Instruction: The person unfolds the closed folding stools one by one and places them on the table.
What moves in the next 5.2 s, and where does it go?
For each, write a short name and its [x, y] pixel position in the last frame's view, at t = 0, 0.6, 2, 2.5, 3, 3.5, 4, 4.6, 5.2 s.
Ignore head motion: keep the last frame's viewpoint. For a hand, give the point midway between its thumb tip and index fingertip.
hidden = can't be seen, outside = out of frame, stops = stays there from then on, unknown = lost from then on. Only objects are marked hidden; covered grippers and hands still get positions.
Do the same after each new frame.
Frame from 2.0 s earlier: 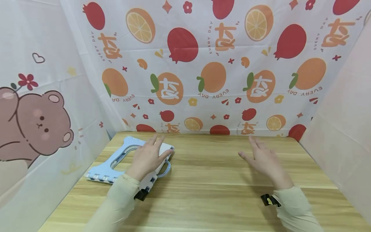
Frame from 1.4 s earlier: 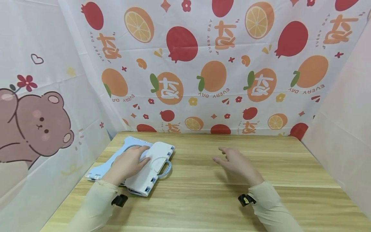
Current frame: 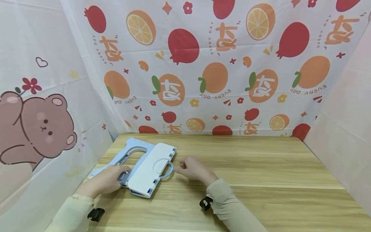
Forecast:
light blue and white folding stool: [137, 166] [146, 165] [184, 164] [196, 166] [211, 169] [222, 165] [227, 159] [225, 154] [221, 152]
left hand: [114, 178] [124, 178] [163, 178] [175, 179] [189, 181] [199, 180] [204, 175] [207, 171] [210, 165]
right hand: [168, 171] [168, 172] [203, 170] [216, 172] [232, 175] [241, 158] [247, 142] [240, 132] [224, 136]

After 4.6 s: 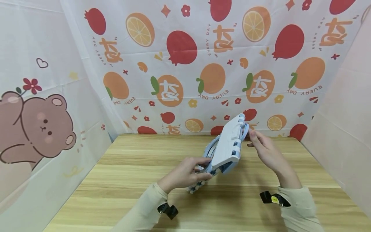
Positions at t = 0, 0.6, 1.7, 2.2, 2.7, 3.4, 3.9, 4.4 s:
light blue and white folding stool: [223, 153] [218, 151] [215, 150] [215, 150] [218, 150] stops
left hand: [204, 169] [207, 164] [207, 171] [206, 173] [203, 173] [196, 171] [194, 172] [191, 171]
right hand: [237, 132] [221, 135] [206, 168] [208, 168] [215, 167] [224, 166] stops

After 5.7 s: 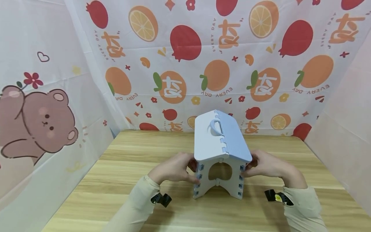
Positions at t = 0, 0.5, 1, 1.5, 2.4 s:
left hand: [192, 175] [191, 178] [183, 148] [198, 138] [198, 138]
right hand: [231, 171] [232, 175] [240, 155] [224, 137] [219, 137]

